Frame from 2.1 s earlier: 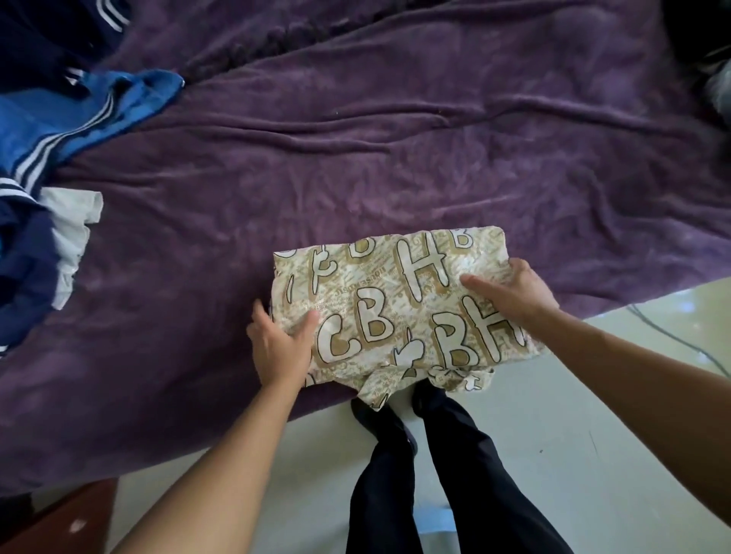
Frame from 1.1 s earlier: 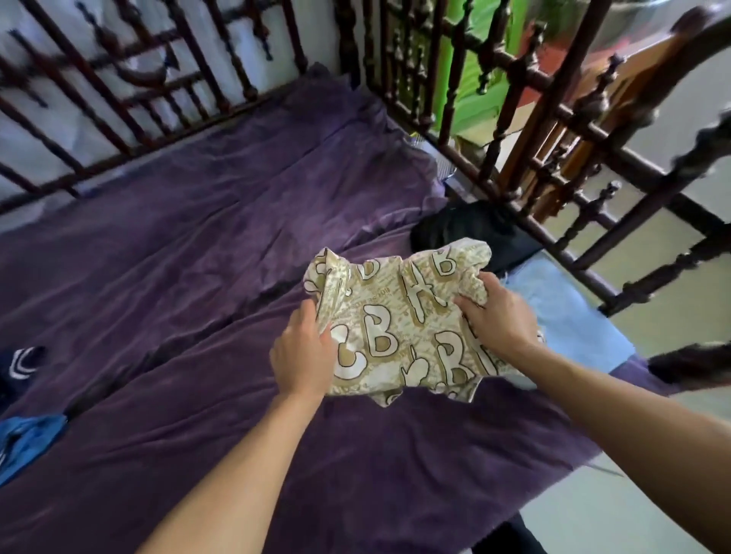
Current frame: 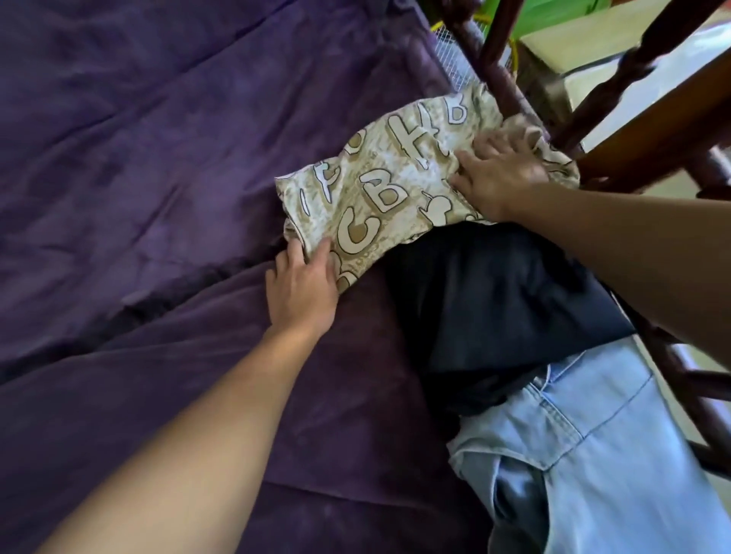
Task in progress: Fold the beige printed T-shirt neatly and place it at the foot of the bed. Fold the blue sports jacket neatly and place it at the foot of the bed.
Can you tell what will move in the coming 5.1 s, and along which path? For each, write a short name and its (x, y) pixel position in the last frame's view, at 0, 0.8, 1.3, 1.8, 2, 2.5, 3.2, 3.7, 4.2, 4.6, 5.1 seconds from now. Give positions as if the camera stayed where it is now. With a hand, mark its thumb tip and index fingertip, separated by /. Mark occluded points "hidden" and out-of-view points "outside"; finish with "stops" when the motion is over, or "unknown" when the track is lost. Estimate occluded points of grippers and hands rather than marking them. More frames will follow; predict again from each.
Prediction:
left hand: (328, 263)/(325, 237) outside outside outside outside outside outside unknown
right hand: (452, 175)/(463, 151) outside outside outside outside outside outside unknown

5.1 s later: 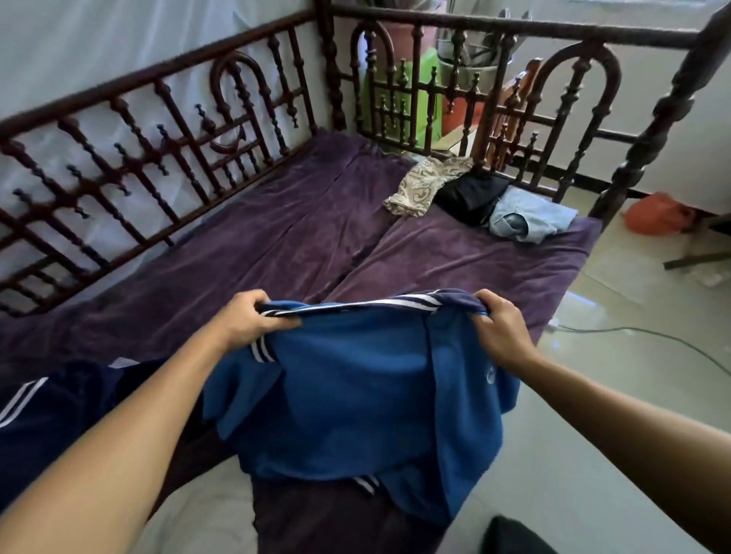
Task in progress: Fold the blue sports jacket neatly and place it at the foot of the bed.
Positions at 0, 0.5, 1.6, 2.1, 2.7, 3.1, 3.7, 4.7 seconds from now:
blue sports jacket with navy sleeves: (365, 394) (402, 342) (436, 321) (436, 303) (435, 306) (450, 311) (428, 308) (431, 298)
left hand: (299, 320)/(274, 319) (381, 212)/(381, 210) (351, 343)/(340, 339) (339, 322)/(320, 310) (340, 301)/(336, 304) (414, 348)/(402, 358) (298, 324)/(292, 321) (408, 331)/(406, 337)
right hand: (472, 309)/(468, 313) (497, 251)/(491, 258) (430, 282)/(419, 272) (408, 220)/(403, 215) (427, 225)/(424, 220) (462, 249)/(458, 248) (396, 225)/(400, 222) (450, 263)/(468, 269)

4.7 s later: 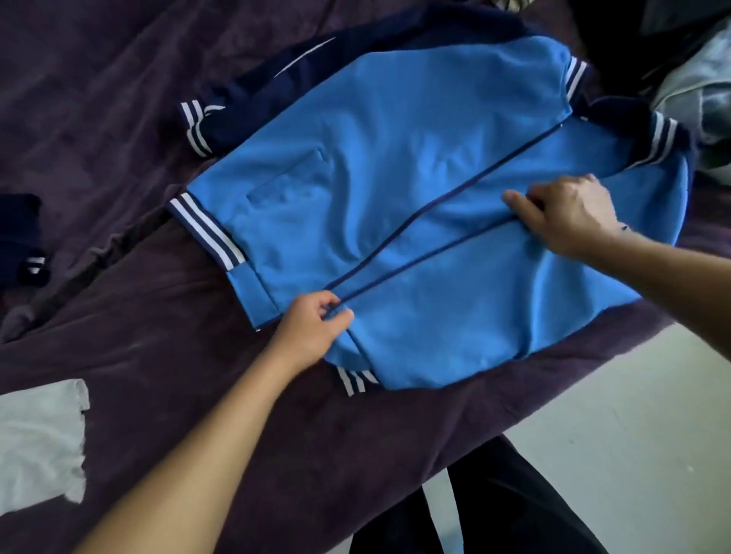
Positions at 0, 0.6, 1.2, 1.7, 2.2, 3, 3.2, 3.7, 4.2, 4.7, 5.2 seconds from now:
blue sports jacket with navy sleeves: (440, 228) (418, 209) (419, 212) (432, 213) (455, 238) (455, 210) (436, 218) (449, 230) (484, 229) (478, 206) (443, 209)
left hand: (352, 313)/(344, 322) (361, 367)/(326, 349) (389, 304)/(362, 288) (340, 316)/(347, 336) (324, 404)/(306, 388) (394, 307)/(389, 304) (432, 371)/(401, 344) (450, 418)/(443, 413) (527, 341)/(528, 346) (388, 47)/(390, 81) (442, 167)/(422, 101)
right hand: (508, 192)/(539, 219) (449, 352)/(444, 324) (485, 273)/(485, 253) (530, 292)/(519, 275) (638, 268)/(647, 232) (544, 201)/(521, 191) (500, 272)/(457, 245) (583, 352)/(593, 345) (585, 285)/(566, 261) (610, 240)/(615, 243) (541, 268)/(535, 215)

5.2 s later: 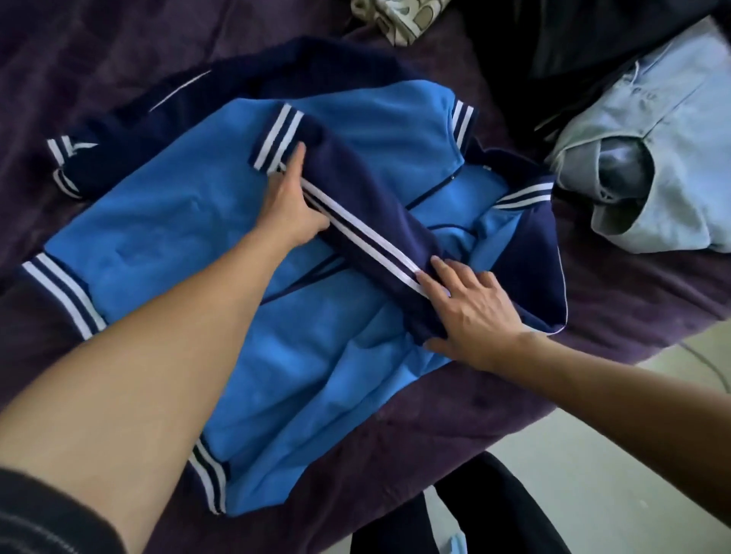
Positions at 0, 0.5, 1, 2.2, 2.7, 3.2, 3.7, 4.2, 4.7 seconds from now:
blue sports jacket with navy sleeves: (320, 268) (325, 259) (316, 266) (322, 285) (324, 289) (318, 278) (296, 274) (310, 274) (311, 271)
left hand: (323, 220)/(297, 146) (275, 225)/(308, 177) (252, 60)/(255, 66) (360, 519)/(355, 516) (435, 434)/(440, 402) (262, 345)/(254, 314) (212, 337)/(195, 321) (219, 283)/(212, 275) (176, 156)/(174, 175)
right hand: (425, 337)/(424, 275) (502, 252)/(489, 259) (489, 221)/(491, 240) (535, 327)/(530, 294) (417, 271)/(389, 228) (346, 224)/(328, 196) (306, 193)/(311, 182) (210, 75)/(231, 62) (396, 205)/(369, 210)

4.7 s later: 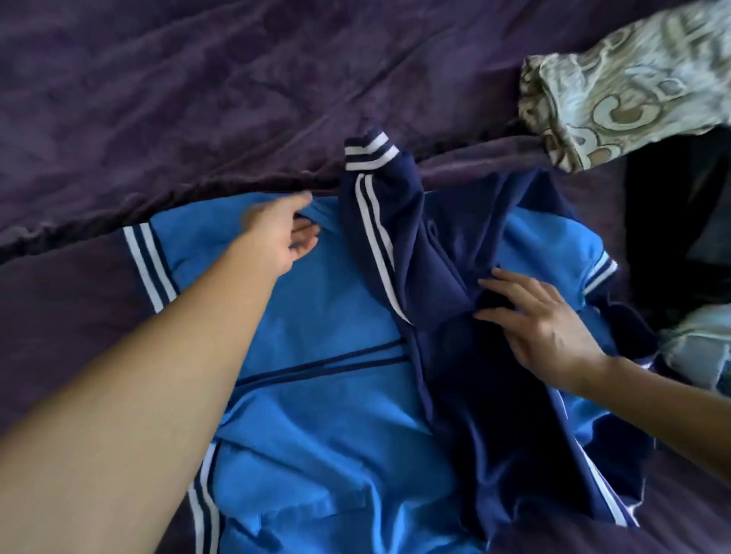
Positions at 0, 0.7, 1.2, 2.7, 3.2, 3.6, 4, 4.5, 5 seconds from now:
blue sports jacket with navy sleeves: (394, 348) (423, 367) (398, 361) (406, 354) (395, 459) (417, 464) (421, 449) (429, 473) (376, 486)
left hand: (314, 191)/(297, 201) (356, 356)/(350, 355) (467, 474)/(456, 458) (283, 245)/(290, 207) (190, 474)/(203, 463) outside (364, 483)/(359, 418) (338, 470)/(324, 416) (258, 478)/(253, 445)
right hand: (509, 324)/(478, 316) (488, 176)/(501, 189) (467, 311)/(487, 305) (493, 230)/(496, 196) (590, 448)/(582, 420) (573, 519)/(554, 477) (572, 415)/(622, 372) (587, 448)/(625, 420) (433, 497)/(498, 417)

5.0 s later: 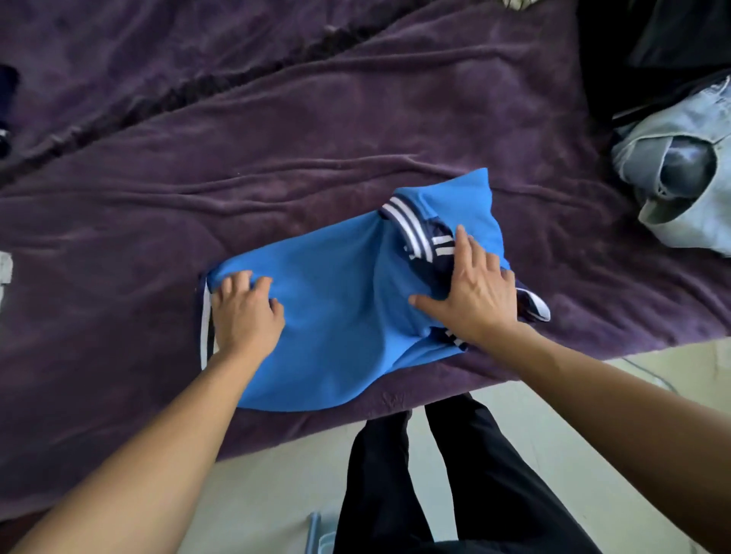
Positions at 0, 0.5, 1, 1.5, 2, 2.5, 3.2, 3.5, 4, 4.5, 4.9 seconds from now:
blue sports jacket with navy sleeves: (365, 297) (414, 270) (379, 276) (339, 290) (347, 296) (273, 323) (282, 318) (284, 334) (406, 346) outside outside
left hand: (269, 301)/(264, 281) (443, 288)/(469, 249) (401, 271)/(415, 253) (339, 265)/(334, 241) (330, 272)/(337, 257) (128, 285)/(131, 277) (269, 250)/(256, 213) (295, 270)/(280, 232) (390, 287)/(366, 242) outside outside
right hand: (413, 296)/(463, 225) (582, 217)/(589, 210) (479, 229)/(485, 206) (391, 277)/(380, 262) (390, 269)/(406, 249) (237, 375)/(255, 314) (314, 321)/(352, 296) (321, 330)/(354, 295) (460, 341)/(474, 294) outside outside

